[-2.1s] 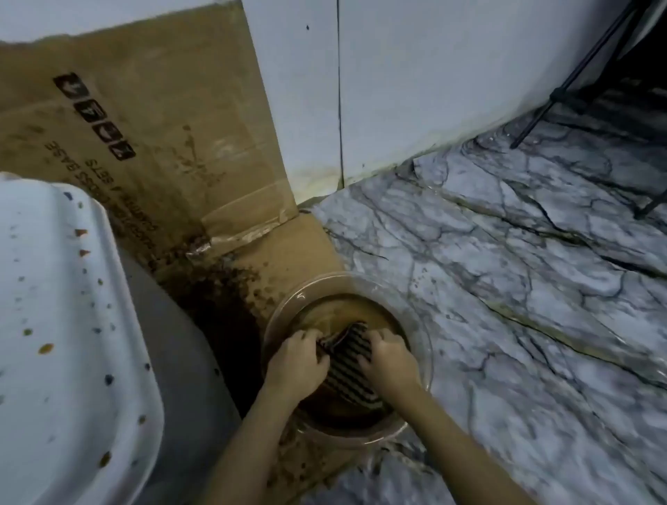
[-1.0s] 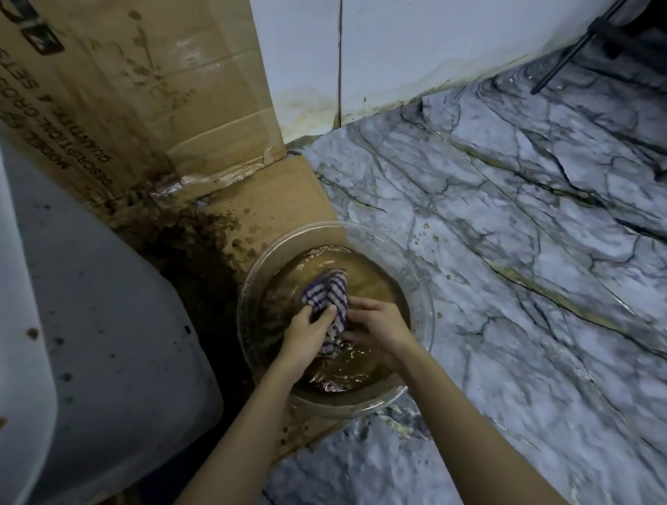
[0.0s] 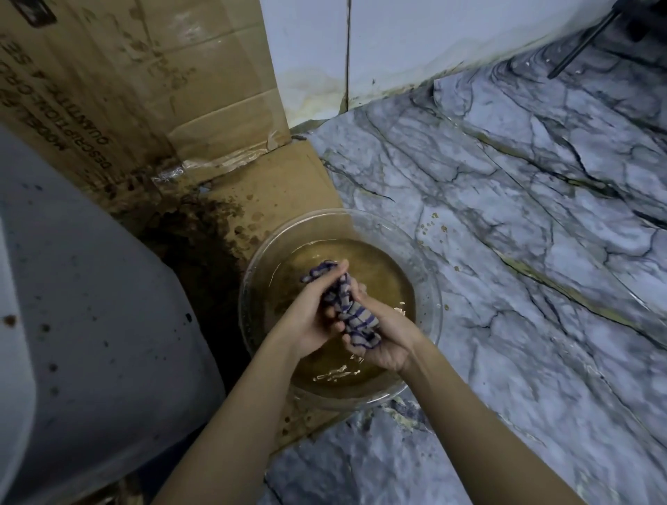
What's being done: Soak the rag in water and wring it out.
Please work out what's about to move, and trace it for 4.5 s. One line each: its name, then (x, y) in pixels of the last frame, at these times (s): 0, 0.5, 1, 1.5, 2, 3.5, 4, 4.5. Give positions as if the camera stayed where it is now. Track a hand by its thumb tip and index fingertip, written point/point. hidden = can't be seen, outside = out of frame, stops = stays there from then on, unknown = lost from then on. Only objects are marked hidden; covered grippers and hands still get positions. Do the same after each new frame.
blue and white checkered rag: (347, 305) (346, 293) (337, 295) (351, 290) (349, 288) (336, 277) (340, 302) (343, 293)
left hand: (355, 269)/(369, 284) (360, 253)/(361, 264) (351, 245)/(370, 256) (368, 228)/(366, 252) (365, 228)/(359, 251) (350, 218)/(349, 244) (355, 227)/(350, 247) (351, 232)/(352, 253)
right hand: (345, 283)/(325, 304) (325, 311)/(331, 315) (358, 276)/(312, 306) (329, 285)/(343, 304) (328, 308)/(332, 311) (312, 295)/(328, 306) (335, 277)/(292, 305) (324, 317)/(340, 323)

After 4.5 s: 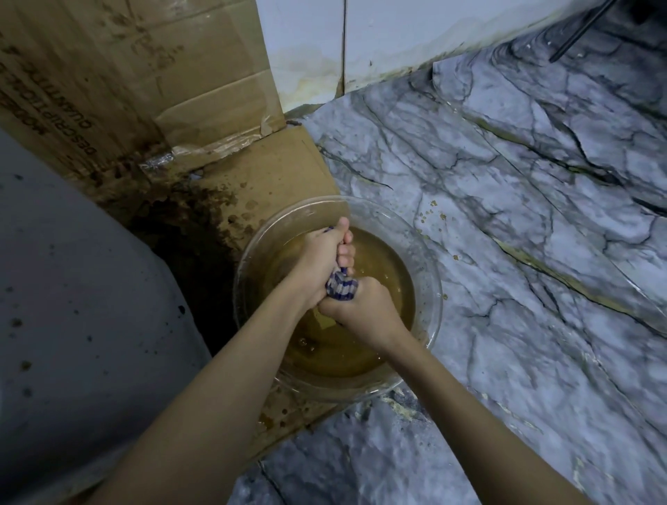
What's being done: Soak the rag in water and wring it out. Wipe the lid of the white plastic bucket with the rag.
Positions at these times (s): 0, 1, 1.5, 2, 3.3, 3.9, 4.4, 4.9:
blue and white checkered rag: (341, 283) (402, 180) hidden hidden hidden hidden hidden hidden
left hand: (349, 220)/(350, 242) (382, 79)/(343, 94) unknown
right hand: (321, 308)/(338, 314) (425, 163)/(446, 84) unknown

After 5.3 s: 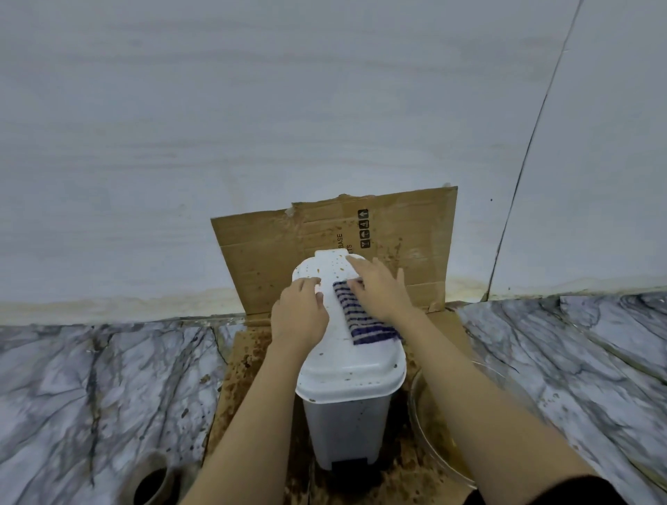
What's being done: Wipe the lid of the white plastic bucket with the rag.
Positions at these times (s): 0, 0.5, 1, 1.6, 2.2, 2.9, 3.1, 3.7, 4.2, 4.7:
blue and white checkered rag: (363, 312) (355, 290) (339, 261) (344, 261) (378, 344) (355, 267) (364, 267) (377, 294) (375, 284) (378, 296)
left hand: (317, 288)/(316, 273) (331, 301)/(320, 281) (331, 302)/(322, 281) (332, 302)/(315, 280) (331, 307)/(313, 285) (331, 304)/(313, 282) stops
right hand: (350, 277)/(347, 254) (343, 284)/(344, 268) (340, 250)/(343, 242) (339, 250)/(340, 243) (370, 326)/(369, 306) (347, 254)/(342, 246) (360, 254)/(351, 250) (376, 284)/(370, 270) (369, 267)/(361, 259) (370, 281)/(365, 267)

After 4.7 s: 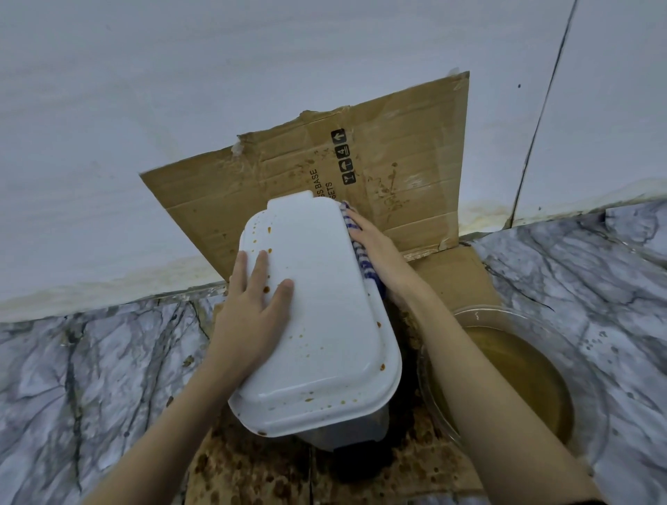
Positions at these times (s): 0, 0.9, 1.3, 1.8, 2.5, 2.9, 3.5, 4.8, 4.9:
blue and white checkered rag: (362, 250) (366, 263) (361, 251) (381, 314) (376, 351) (372, 365) (374, 328) (348, 293) (331, 275)
left hand: (288, 279)/(264, 243) (292, 273)/(264, 243) (286, 274)/(263, 243) (287, 273)/(263, 244) (286, 272)/(261, 244) (285, 273)/(260, 244) (281, 271)/(257, 244) (362, 275)/(335, 238) (333, 257)/(310, 228)
right hand: (347, 231)/(340, 211) (355, 238)/(343, 217) (355, 227)/(346, 209) (372, 278)/(359, 252) (389, 319)/(377, 290) (393, 339)/(390, 304) (377, 299)/(369, 269) (370, 278)/(358, 262) (368, 279)/(361, 257)

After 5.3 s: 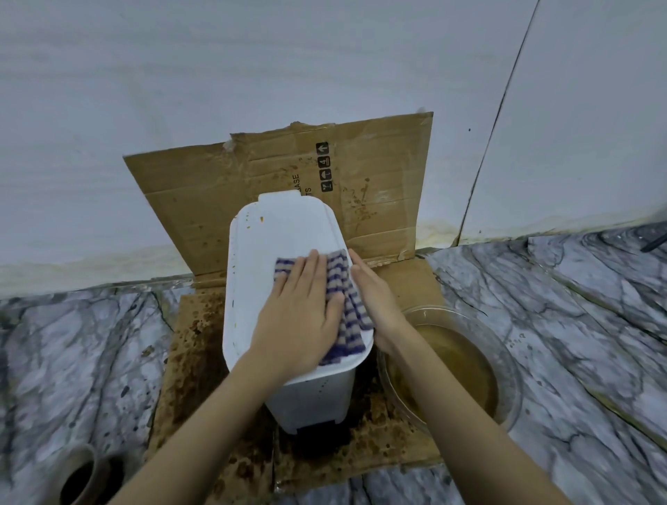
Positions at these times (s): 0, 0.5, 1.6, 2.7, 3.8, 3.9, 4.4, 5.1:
blue and white checkered rag: (328, 304) (272, 263) (277, 209) (270, 297) (262, 220) (260, 224) (262, 232) (263, 303)
left hand: (338, 281)/(320, 242) (277, 249)/(262, 222) (277, 192)/(270, 178) (278, 279)/(246, 242) (269, 210)/(258, 205) (268, 213)/(257, 206) (264, 222)/(244, 210) (259, 290)/(225, 266)
right hand: (350, 268)/(340, 252) (329, 256)/(334, 234) (330, 262)/(335, 235) stops

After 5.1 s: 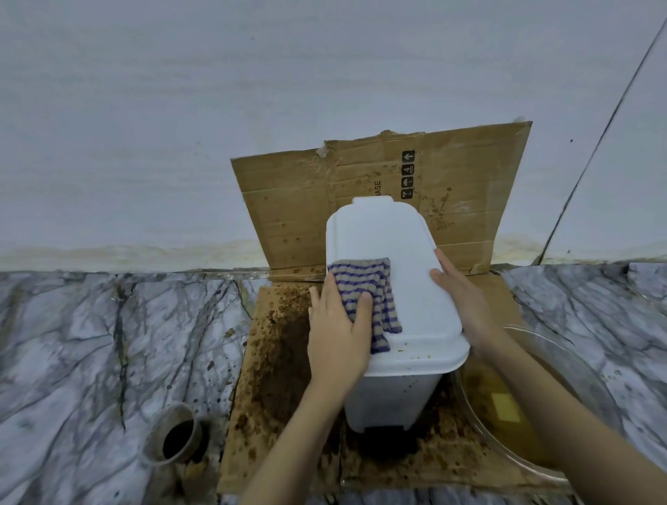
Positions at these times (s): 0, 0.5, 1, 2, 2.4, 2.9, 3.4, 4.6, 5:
blue and white checkered rag: (364, 300) (399, 314) (412, 293) (419, 310) (419, 311) (383, 322) (377, 323) (397, 332) (454, 334)
left hand: (364, 287)/(329, 263) (418, 323)/(381, 293) (429, 282)/(402, 249) (356, 269)/(335, 246) (357, 269)/(342, 246) (361, 250)/(350, 229) (355, 251)/(338, 230) (355, 251)/(342, 231) (355, 252)/(349, 229)
right hand: (432, 267)/(433, 246) (431, 269)/(432, 247) (434, 266)/(430, 245) (397, 341)/(385, 301) (399, 340)/(391, 299) (359, 337)/(360, 308) (344, 332)/(376, 295) (355, 357)/(386, 302) (436, 353)/(454, 294)

